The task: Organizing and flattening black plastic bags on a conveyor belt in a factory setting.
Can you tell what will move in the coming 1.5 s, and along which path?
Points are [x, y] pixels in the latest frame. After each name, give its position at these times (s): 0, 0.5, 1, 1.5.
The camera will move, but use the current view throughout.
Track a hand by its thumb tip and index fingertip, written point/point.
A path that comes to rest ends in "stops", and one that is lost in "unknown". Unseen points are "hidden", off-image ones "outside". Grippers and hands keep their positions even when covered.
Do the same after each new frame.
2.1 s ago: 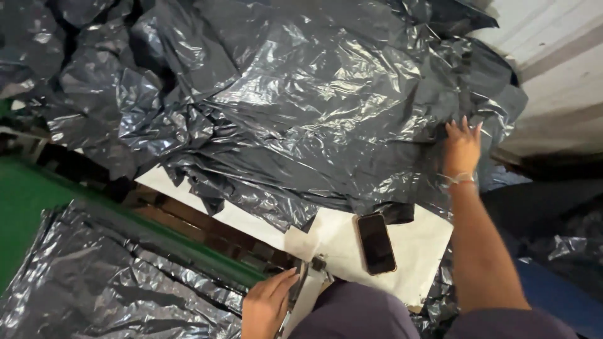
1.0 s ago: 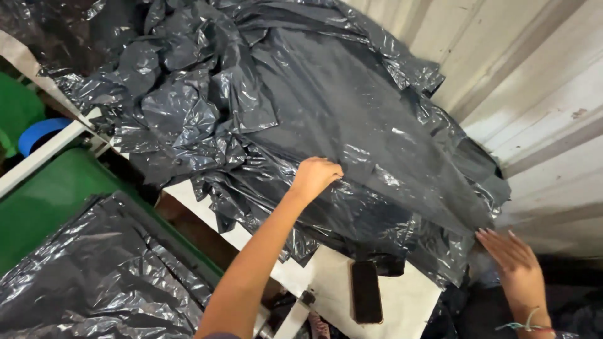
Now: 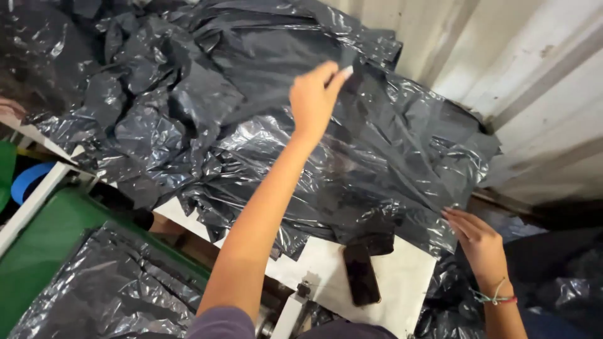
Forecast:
black plastic bag: [334, 113] [344, 124] [358, 135] [360, 144]
left hand: [350, 70]/[333, 87] [421, 173]/[416, 170] [457, 216]/[464, 213] [443, 223]/[454, 220]
right hand: [447, 225]/[443, 214] [449, 231]/[441, 222] [458, 232]/[460, 226] [451, 233]/[457, 227]

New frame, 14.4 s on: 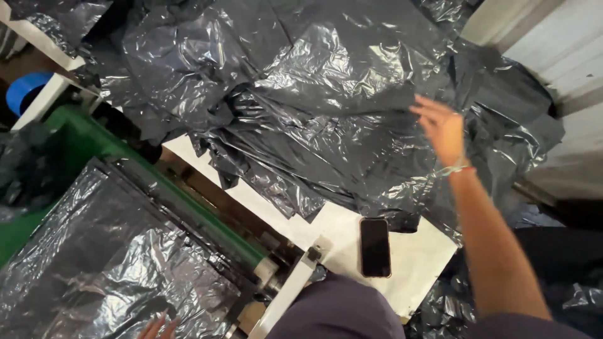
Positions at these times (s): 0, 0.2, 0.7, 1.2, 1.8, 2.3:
black plastic bag: [316, 57] [325, 51] [332, 70] [332, 69] [332, 81] [343, 83]
left hand: [171, 330]/[178, 313] [233, 296]/[236, 279] [242, 301]/[247, 288] [252, 299]/[256, 287] [259, 304]/[265, 293] [262, 303]/[267, 289]
right hand: [425, 117]/[411, 108] [436, 84]/[429, 76] [416, 130]/[404, 120] [414, 107]/[412, 104] [408, 127]/[399, 121] [401, 126]/[398, 115]

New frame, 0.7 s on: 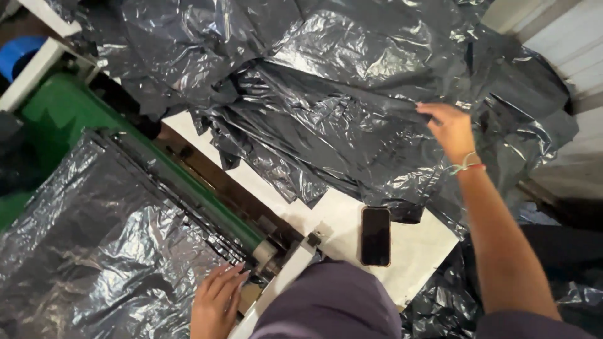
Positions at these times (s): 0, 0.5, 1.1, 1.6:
black plastic bag: [344, 52] [344, 50] [343, 63] [354, 66]
left hand: [241, 287]/[247, 274] [251, 285]/[256, 273] [258, 290]/[264, 279] [261, 289]/[267, 276]
right hand: [429, 120]/[418, 109] [428, 96]/[427, 92] [420, 117]/[412, 110] [412, 115]/[410, 103]

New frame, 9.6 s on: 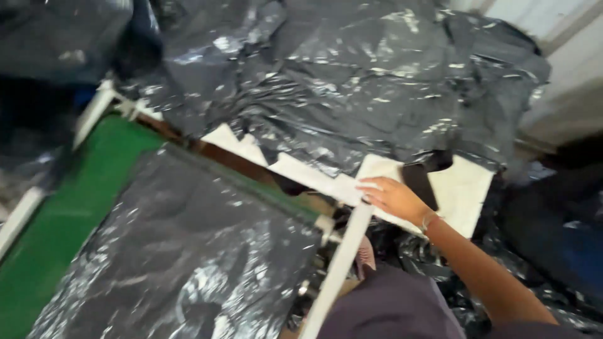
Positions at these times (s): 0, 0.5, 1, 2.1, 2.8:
black plastic bag: [353, 47] [353, 47] [358, 37] [354, 57] outside
right hand: [367, 199]/[359, 189] [437, 82]/[440, 67] [461, 34]/[455, 31] [443, 72]/[437, 66] outside

